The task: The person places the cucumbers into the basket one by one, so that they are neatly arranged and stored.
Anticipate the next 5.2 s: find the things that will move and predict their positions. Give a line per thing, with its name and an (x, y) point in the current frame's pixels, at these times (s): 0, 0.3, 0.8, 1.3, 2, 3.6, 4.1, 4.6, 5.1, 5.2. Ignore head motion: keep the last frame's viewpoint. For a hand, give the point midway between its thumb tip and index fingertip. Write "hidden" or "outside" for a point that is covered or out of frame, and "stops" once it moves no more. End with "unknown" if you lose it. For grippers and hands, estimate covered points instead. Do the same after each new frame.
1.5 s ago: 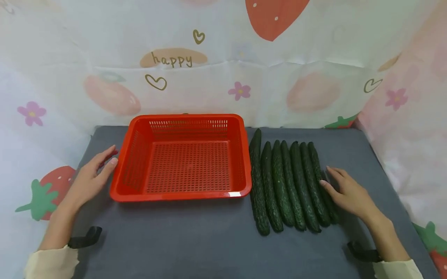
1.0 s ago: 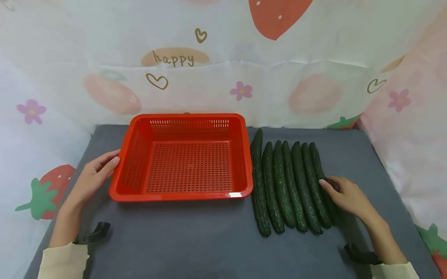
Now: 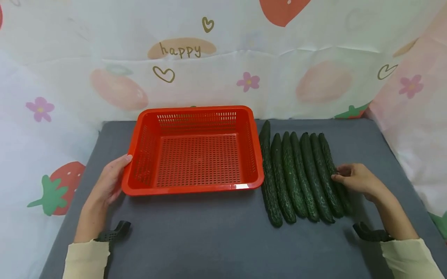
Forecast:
dark green cucumber: (333, 174) (335, 174) (337, 166) (321, 157) (289, 150) (215, 137) (200, 143) (200, 173) stops
right hand: (325, 170) (326, 170) (327, 163) (313, 155) (285, 152) (222, 143) (212, 145) (227, 142) (238, 141) (241, 142)

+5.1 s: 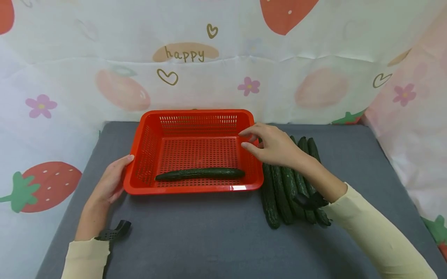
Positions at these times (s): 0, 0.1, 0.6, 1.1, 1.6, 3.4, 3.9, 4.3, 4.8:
dark green cucumber: (321, 180) (321, 180) (321, 180) (321, 180) (321, 180) (321, 180) (320, 178) (320, 180) (329, 185)
right hand: (238, 142) (241, 144) (253, 146) (264, 149) (279, 152) (313, 173) (312, 173) (312, 174) (319, 178)

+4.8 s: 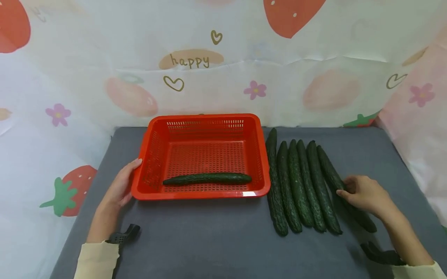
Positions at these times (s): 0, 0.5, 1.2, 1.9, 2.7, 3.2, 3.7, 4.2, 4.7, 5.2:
dark green cucumber: (341, 191) (350, 193) (333, 164) (304, 151) (255, 145) (215, 150) (203, 163) (206, 176) stops
right hand: (329, 183) (336, 186) (323, 164) (296, 154) (255, 151) (223, 156) (210, 165) (220, 154) (233, 154) (240, 154)

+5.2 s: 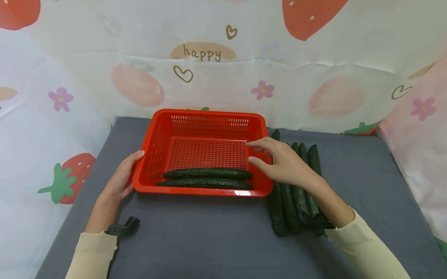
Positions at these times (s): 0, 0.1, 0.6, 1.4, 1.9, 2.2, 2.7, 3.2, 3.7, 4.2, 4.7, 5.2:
right hand: (244, 153) (247, 153) (264, 155) (291, 160) (312, 161) (317, 163) (312, 171) (311, 178) (312, 182) (314, 182) stops

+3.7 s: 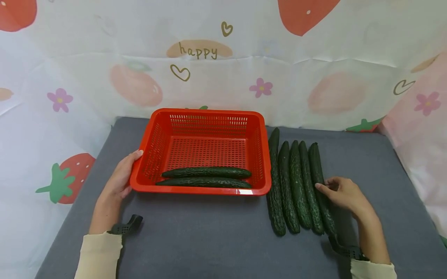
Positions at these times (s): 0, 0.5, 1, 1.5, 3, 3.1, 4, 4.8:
dark green cucumber: (321, 191) (325, 190) (324, 190) (326, 192) (324, 171) (321, 171) (295, 156) (271, 144)
right hand: (312, 180) (315, 181) (314, 180) (316, 179) (314, 166) (311, 166) (287, 157) (265, 145)

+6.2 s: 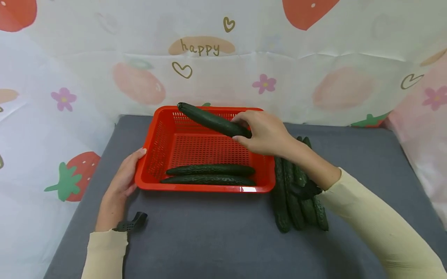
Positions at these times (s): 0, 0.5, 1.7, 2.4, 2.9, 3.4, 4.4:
dark green cucumber: (229, 129) (212, 131) (212, 156) stops
right hand: (230, 133) (215, 136) (228, 136) (247, 140) (259, 141) (272, 145) (288, 153)

